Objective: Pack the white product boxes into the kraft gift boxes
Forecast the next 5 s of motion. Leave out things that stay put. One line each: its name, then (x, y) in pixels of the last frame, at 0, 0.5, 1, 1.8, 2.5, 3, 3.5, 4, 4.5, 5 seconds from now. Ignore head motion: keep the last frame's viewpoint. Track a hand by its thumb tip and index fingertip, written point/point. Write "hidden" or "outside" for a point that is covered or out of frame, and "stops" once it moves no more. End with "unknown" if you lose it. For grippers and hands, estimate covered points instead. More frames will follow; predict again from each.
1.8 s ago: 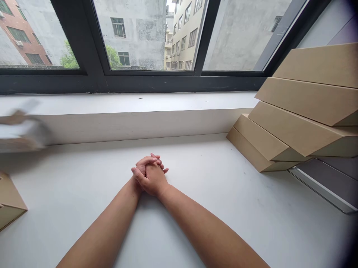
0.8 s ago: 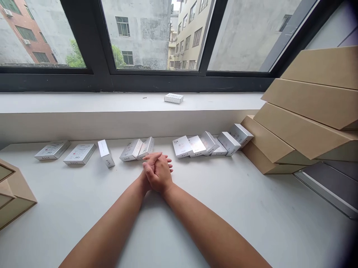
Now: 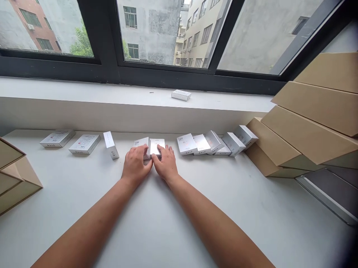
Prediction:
white product box: (157, 146) (158, 148) (160, 147) (154, 160) (150, 157) (142, 151) (144, 152) (144, 153) (145, 153) (140, 151)
white product box: (141, 145) (143, 148) (144, 153) (140, 167) (154, 168) (145, 162) hidden hidden hidden (145, 161)
white product box: (187, 144) (187, 144) (187, 144) (187, 144) (185, 143) (180, 144) (179, 143) (178, 142) (169, 142) (162, 144)
white product box: (201, 144) (201, 144) (201, 144) (201, 144) (201, 144) (201, 144) (201, 144) (201, 144) (201, 144) (160, 155)
left hand: (151, 159)/(149, 149) (147, 158)/(143, 150) (142, 167)/(137, 149) (143, 178)/(139, 148) (152, 170)/(142, 151) (146, 162)/(131, 147) (147, 164)/(135, 148) (147, 165)/(136, 149) (148, 165)/(135, 149) (147, 162)/(130, 151)
right hand: (153, 155)/(157, 147) (150, 154)/(162, 155) (156, 155)/(167, 146) (164, 170)/(155, 152) (184, 150)/(192, 138) (179, 151)/(187, 148) unknown

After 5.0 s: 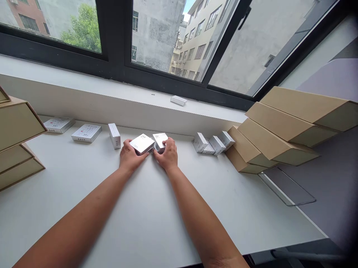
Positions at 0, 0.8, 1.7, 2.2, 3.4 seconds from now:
white product box: (142, 143) (164, 168) (170, 171) (174, 170) (170, 170)
white product box: (147, 151) (162, 181) (166, 183) stops
white product box: (161, 140) (206, 183) (200, 179) (203, 189) (187, 191)
white product box: (158, 149) (197, 184) (196, 188) (194, 190) hidden
left hand: (148, 153)/(133, 141) (156, 182)/(159, 157) (166, 184)/(168, 168) (165, 182)/(172, 165) (163, 185)/(166, 168)
right hand: (155, 151)/(162, 145) (208, 198)/(202, 169) (197, 187)/(197, 169) (199, 201)/(195, 175) (186, 203)/(179, 177)

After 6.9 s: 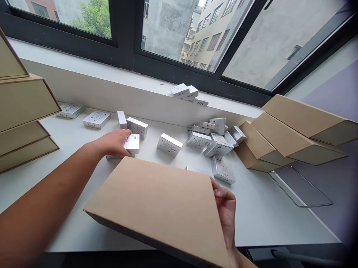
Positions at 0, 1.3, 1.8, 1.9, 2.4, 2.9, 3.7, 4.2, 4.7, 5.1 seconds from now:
kraft gift box: (159, 205) (145, 176) (144, 180) (144, 181) (143, 188) (145, 200) (172, 149) (171, 138) (168, 138) (166, 139)
left hand: (131, 156)/(131, 141) (130, 153)/(128, 132) (131, 153)/(132, 133) stops
right hand: (184, 197)/(193, 183) (168, 187)/(188, 172) (166, 193)/(191, 186) (166, 194)/(190, 187) (165, 198)/(190, 193) (189, 192)/(205, 197) (213, 134)/(222, 155) (207, 122)/(209, 123) (183, 132)/(222, 118) (163, 158)/(177, 131)

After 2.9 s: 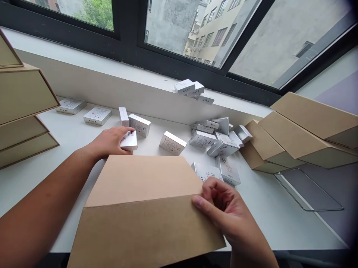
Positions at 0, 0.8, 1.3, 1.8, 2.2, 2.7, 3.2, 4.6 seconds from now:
white product box: (208, 173) (208, 173) (208, 173) (208, 173) (208, 173) (208, 173) (216, 185) (167, 156)
white product box: (195, 170) (195, 170) (195, 170) (195, 170) (195, 170) (195, 170) (205, 195) (161, 162)
kraft gift box: (147, 201) (176, 148) (174, 137) (172, 137) (169, 137) (166, 153) (167, 156) (167, 156)
left hand: (131, 153)/(134, 131) (132, 153)/(134, 131) (131, 153)/(134, 131) (131, 153)/(134, 132) (130, 153)/(134, 132) (122, 152)/(121, 130) (122, 152)/(121, 134) (123, 152)/(120, 136)
right hand: (195, 195)/(211, 201) (221, 133)/(230, 156) (214, 120)/(215, 122) (187, 131)/(230, 116) (166, 157)/(181, 129) (186, 183)/(183, 140) (215, 207)/(208, 164) (172, 168)/(167, 147)

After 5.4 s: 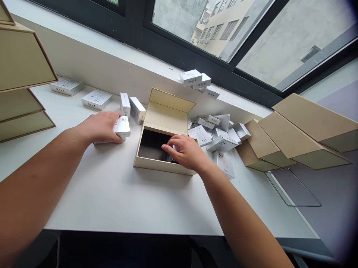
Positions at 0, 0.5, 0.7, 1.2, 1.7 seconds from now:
white product box: (122, 126) (149, 122) (167, 130) (173, 132) (159, 148)
white product box: (123, 137) (147, 138) (164, 145) (171, 146) hidden
white product box: (175, 153) (187, 155) stops
left hand: (123, 139)/(121, 122) (147, 142)/(151, 107) (162, 151)/(170, 122) (169, 150)/(175, 123) (155, 162)/(161, 142)
right hand: (164, 145)/(170, 152) (224, 145)/(223, 143) (214, 145)/(218, 143) (210, 145)/(213, 144) (202, 145)/(204, 144)

